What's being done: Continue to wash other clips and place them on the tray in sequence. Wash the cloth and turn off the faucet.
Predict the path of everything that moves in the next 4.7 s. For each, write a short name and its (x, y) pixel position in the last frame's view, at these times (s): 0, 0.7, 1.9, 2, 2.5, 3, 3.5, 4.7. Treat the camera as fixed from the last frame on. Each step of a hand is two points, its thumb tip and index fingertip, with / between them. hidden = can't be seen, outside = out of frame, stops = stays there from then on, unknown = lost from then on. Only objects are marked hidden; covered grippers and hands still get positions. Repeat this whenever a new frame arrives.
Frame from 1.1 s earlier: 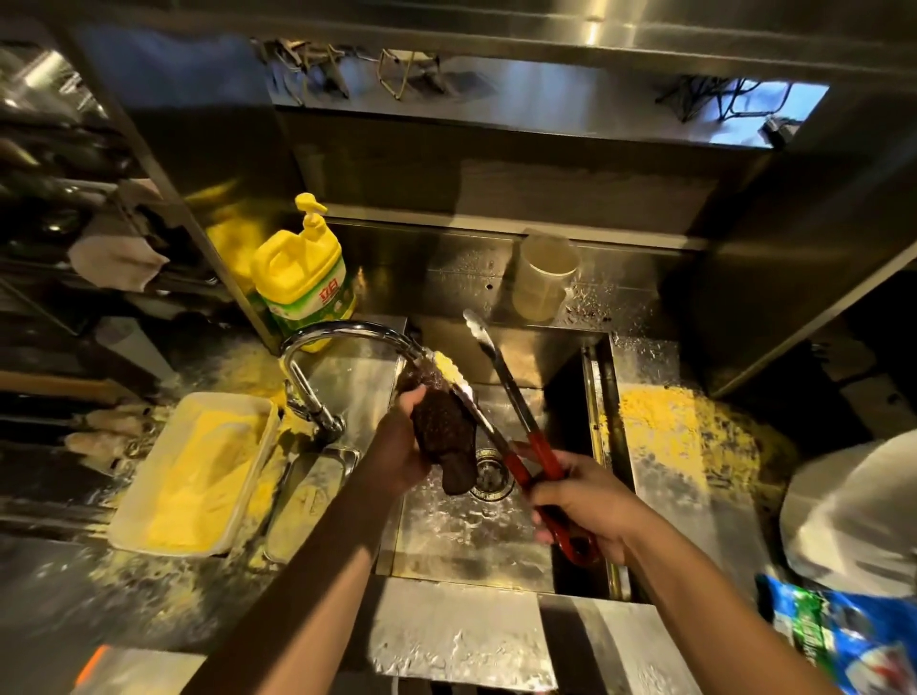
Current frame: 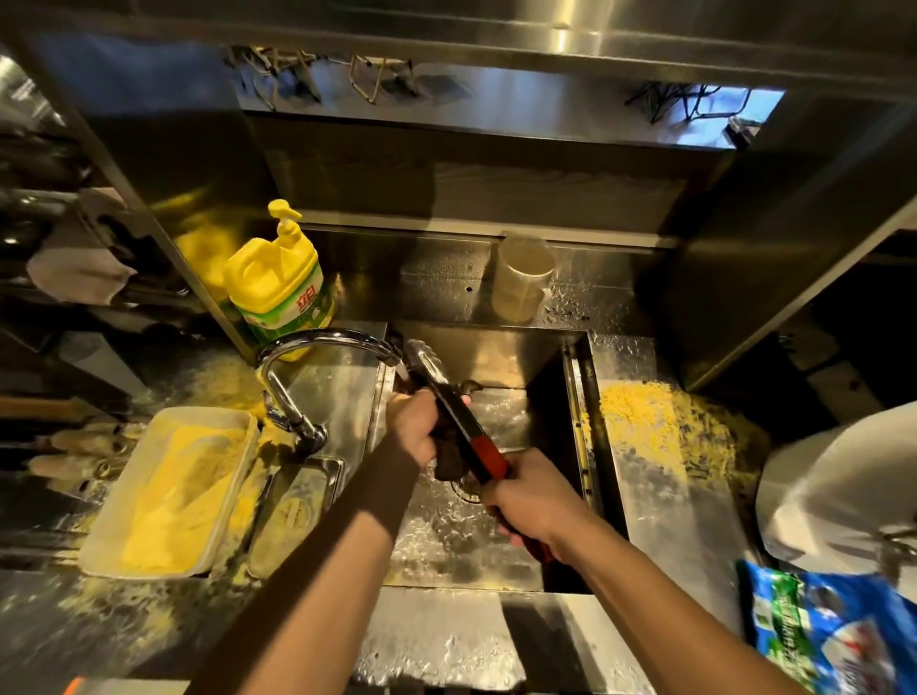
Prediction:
red-handled metal tongs: (477, 444) (552, 476) hidden hidden outside outside outside hidden
dark brown cloth: (447, 441) (446, 466) outside outside outside outside outside (358, 410)
left hand: (446, 399)/(450, 396) (456, 428)/(450, 428) outside outside outside outside outside (372, 401)/(318, 372)
right hand: (488, 502)/(485, 494) (559, 537)/(556, 530) outside outside outside outside outside (355, 342)/(351, 325)

